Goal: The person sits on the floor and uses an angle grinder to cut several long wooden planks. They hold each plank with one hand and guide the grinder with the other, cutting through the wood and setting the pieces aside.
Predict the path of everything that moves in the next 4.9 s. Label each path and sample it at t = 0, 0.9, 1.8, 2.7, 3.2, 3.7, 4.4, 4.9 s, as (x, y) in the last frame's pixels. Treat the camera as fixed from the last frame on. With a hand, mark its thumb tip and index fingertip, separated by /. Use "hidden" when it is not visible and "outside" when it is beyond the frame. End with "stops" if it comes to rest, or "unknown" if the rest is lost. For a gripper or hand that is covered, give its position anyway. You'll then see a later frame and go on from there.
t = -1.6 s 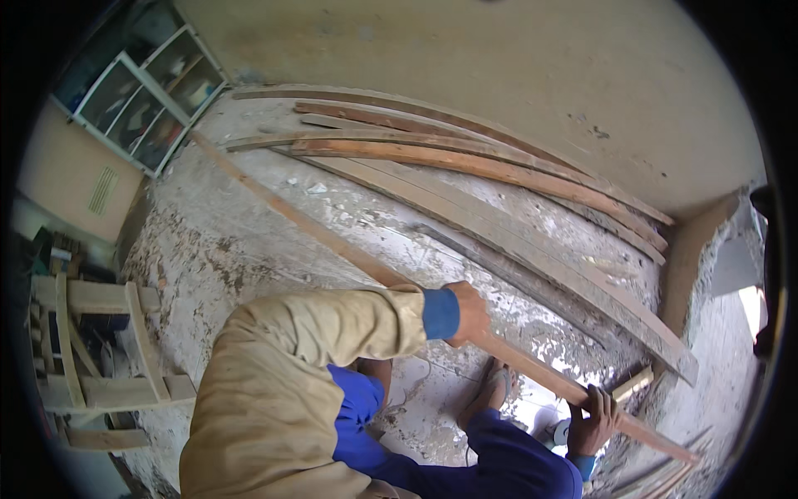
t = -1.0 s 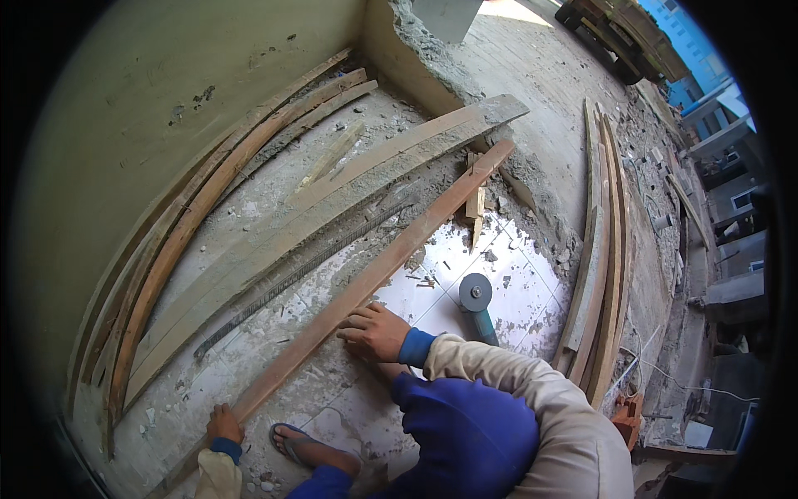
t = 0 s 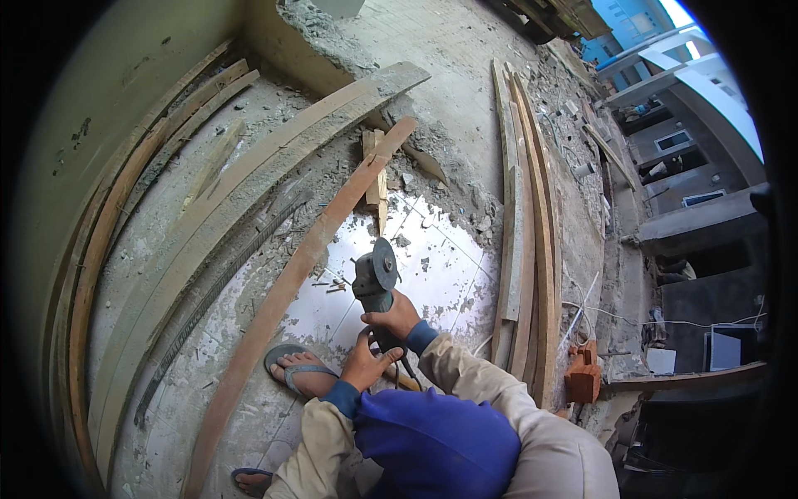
long reddish-brown wooden plank: (279, 297) (279, 297) (279, 297) (272, 331) (273, 329) (272, 331) stops
teal angle grinder: (378, 299) (372, 275) (386, 253) (398, 208) (399, 206) (402, 200) (410, 214) (414, 212)
left hand: (401, 348)/(374, 328) (399, 339)/(386, 321) (362, 328)/(345, 304) (278, 360)/(257, 343) (279, 361)/(258, 344) (278, 358)/(258, 339) (279, 358)/(258, 350) (281, 365)/(264, 352)
right hand: (365, 319)/(372, 301) (368, 276)/(364, 274) (380, 255)/(384, 253) (400, 230)/(410, 212) (401, 226)/(411, 205) (404, 220)/(415, 205) (414, 236)/(425, 216) (421, 235)/(429, 217)

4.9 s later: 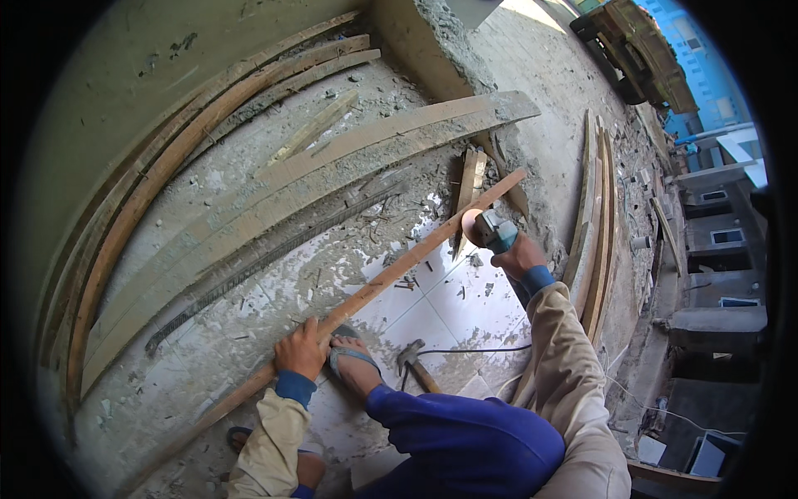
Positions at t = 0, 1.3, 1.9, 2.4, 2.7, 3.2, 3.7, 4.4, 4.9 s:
long reddish-brown wooden plank: (343, 312) (343, 316) (342, 316) (339, 309) (346, 275) (313, 299) (322, 296) (321, 301) (315, 305)
teal angle grinder: (501, 238) (498, 239) (499, 239) (518, 243) (497, 248) (465, 255) (460, 259) (466, 243) (458, 228)
left hand: (324, 340)/(311, 323) (327, 344)/(317, 322) (325, 344)/(315, 321) (331, 329)/(317, 313) (344, 294)/(330, 271) (274, 357)/(253, 335) (290, 338)/(272, 323) (292, 338)/(276, 326) (294, 337)/(279, 325)
right hand: (497, 260)/(507, 246) (492, 261)/(502, 243) (491, 260)/(503, 245) (509, 263)/(522, 247) (489, 269)/(507, 249) (463, 279)/(480, 254) (458, 285)/(474, 257) (468, 264)/(481, 244) (465, 242)/(476, 227)

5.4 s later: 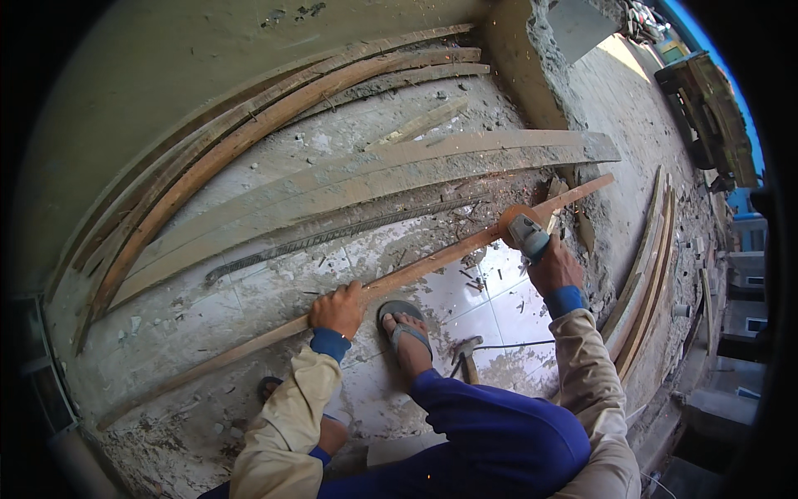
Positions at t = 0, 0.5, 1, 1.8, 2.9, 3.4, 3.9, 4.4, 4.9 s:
long reddish-brown wooden plank: (389, 283) (392, 283) (395, 280) (390, 283) (403, 271) (317, 304) (311, 302) (313, 300) (409, 243)
teal angle grinder: (535, 245) (540, 251) (523, 268) (517, 266) (551, 295) (554, 292) (558, 282) (554, 279) (546, 293)
left hand: (362, 305)/(353, 289) (360, 304)/(352, 291) (357, 307)/(351, 290) (359, 309)/(352, 286) (362, 314)/(357, 275) (266, 346)/(252, 316) (376, 290)/(367, 260) (306, 315)/(305, 289) (299, 298)/(300, 280)
right hand: (538, 257)/(549, 247) (532, 270)/(551, 253) (515, 291)/(535, 273) (508, 289)/(529, 270) (536, 305)/(557, 299) (542, 302)/(554, 292) (546, 291)/(554, 286) (540, 290)/(549, 284) (530, 304)/(545, 297)

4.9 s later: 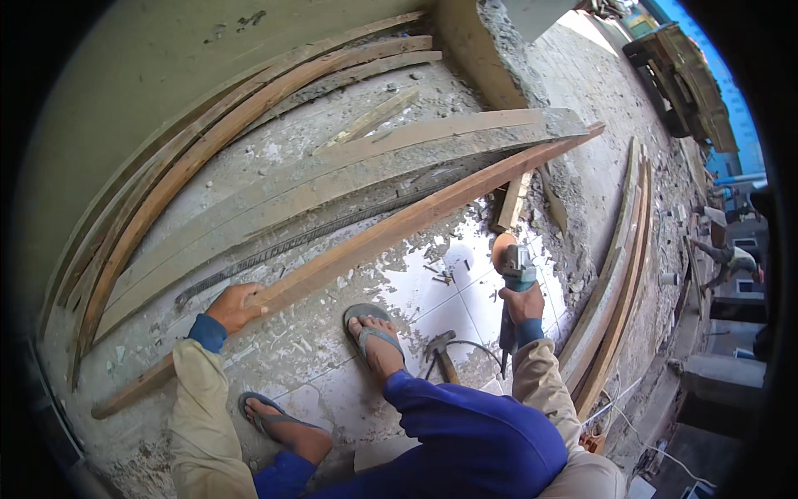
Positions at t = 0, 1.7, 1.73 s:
long reddish-brown wooden plank: (368, 243) (401, 243) (400, 245)
left hand: (264, 312)/(264, 293) (191, 391)/(187, 380) (194, 390)/(190, 378)

